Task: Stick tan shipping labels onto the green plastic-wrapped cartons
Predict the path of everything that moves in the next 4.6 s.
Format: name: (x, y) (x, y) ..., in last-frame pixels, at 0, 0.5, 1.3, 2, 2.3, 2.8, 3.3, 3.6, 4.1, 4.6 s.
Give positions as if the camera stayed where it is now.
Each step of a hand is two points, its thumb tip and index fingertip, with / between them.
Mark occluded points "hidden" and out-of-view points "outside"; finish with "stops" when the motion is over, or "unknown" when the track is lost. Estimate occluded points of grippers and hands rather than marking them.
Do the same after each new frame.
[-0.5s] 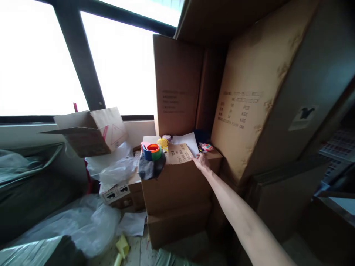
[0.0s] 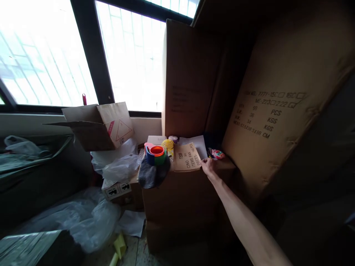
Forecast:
tan shipping label: (187, 157) (203, 183) (159, 248) outside outside hidden hidden hidden hidden hidden
tan shipping label: hidden (187, 155) (187, 160) outside outside hidden hidden hidden hidden hidden
right hand: (200, 160)/(202, 163) (223, 180)/(220, 181) (196, 163)/(201, 164) unknown

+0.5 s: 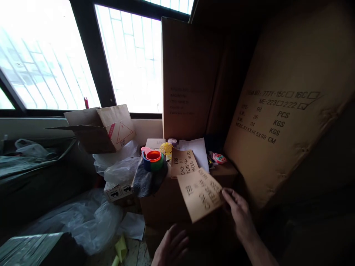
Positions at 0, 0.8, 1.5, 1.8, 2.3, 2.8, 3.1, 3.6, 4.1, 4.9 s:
tan shipping label: (201, 194) outside outside outside hidden hidden hidden hidden hidden hidden
tan shipping label: (184, 162) (185, 166) outside outside hidden hidden hidden hidden hidden hidden
left hand: (174, 223)/(177, 221) (135, 250)/(144, 253) outside outside unknown
right hand: (223, 192)/(220, 192) (195, 169)/(200, 170) unknown

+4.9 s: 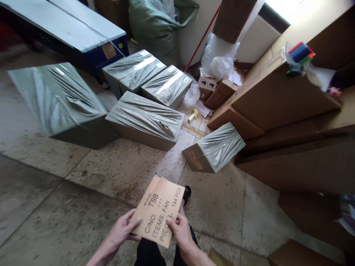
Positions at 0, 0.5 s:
tan shipping label: (159, 212) (166, 202)
left hand: (146, 216)/(146, 209) (149, 207)/(149, 197)
right hand: (167, 218)/(167, 215) (174, 213)/(171, 210)

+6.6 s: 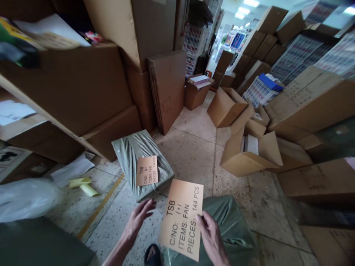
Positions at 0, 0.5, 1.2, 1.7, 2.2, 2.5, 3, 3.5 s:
tan shipping label: (182, 218) (253, 262) outside outside outside outside outside outside
left hand: (151, 200)/(154, 199) outside/(213, 259) outside outside unknown
right hand: (197, 218)/(198, 226) (272, 255)/(262, 250) outside outside outside outside outside outside

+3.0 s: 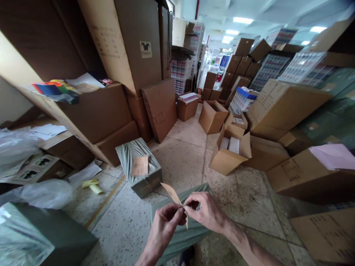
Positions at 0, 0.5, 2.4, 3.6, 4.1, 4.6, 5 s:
tan shipping label: (175, 199) (178, 207) (168, 194) hidden hidden (241, 171) (232, 177)
yellow backing paper: hidden hidden (173, 202) (280, 174) (309, 172) (267, 163) (267, 163)
left hand: (185, 209)/(187, 216) (184, 220)/(187, 226) (162, 202)/(160, 207) unknown
right hand: (188, 207)/(185, 210) (190, 216)/(187, 218) (185, 197)/(184, 201) (275, 193)/(275, 195) (302, 193)/(300, 195) (273, 185)/(272, 176) (241, 184)/(239, 184)

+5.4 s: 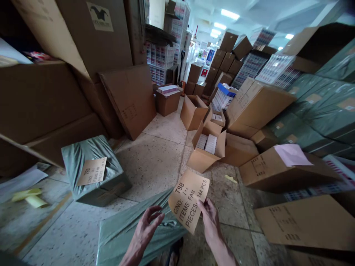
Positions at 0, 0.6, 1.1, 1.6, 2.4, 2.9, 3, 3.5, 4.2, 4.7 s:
tan shipping label: (189, 199) (176, 206) (181, 203) (163, 226) (162, 212) (182, 201) (176, 204) (94, 253) outside outside
left hand: (163, 213)/(163, 209) (159, 226)/(163, 223) (161, 219)/(162, 219) (144, 210)/(144, 213) (135, 236)/(153, 226) (170, 230)/(168, 234) (164, 234)/(163, 238) outside outside outside
right hand: (199, 201)/(199, 199) (187, 212)/(188, 205) (190, 212)/(191, 202) (191, 230)/(193, 214) (182, 194)/(184, 194) (201, 190)/(201, 190) (194, 191)/(195, 190) (110, 228)/(114, 224) (99, 246)/(97, 244) (106, 242)/(105, 239)

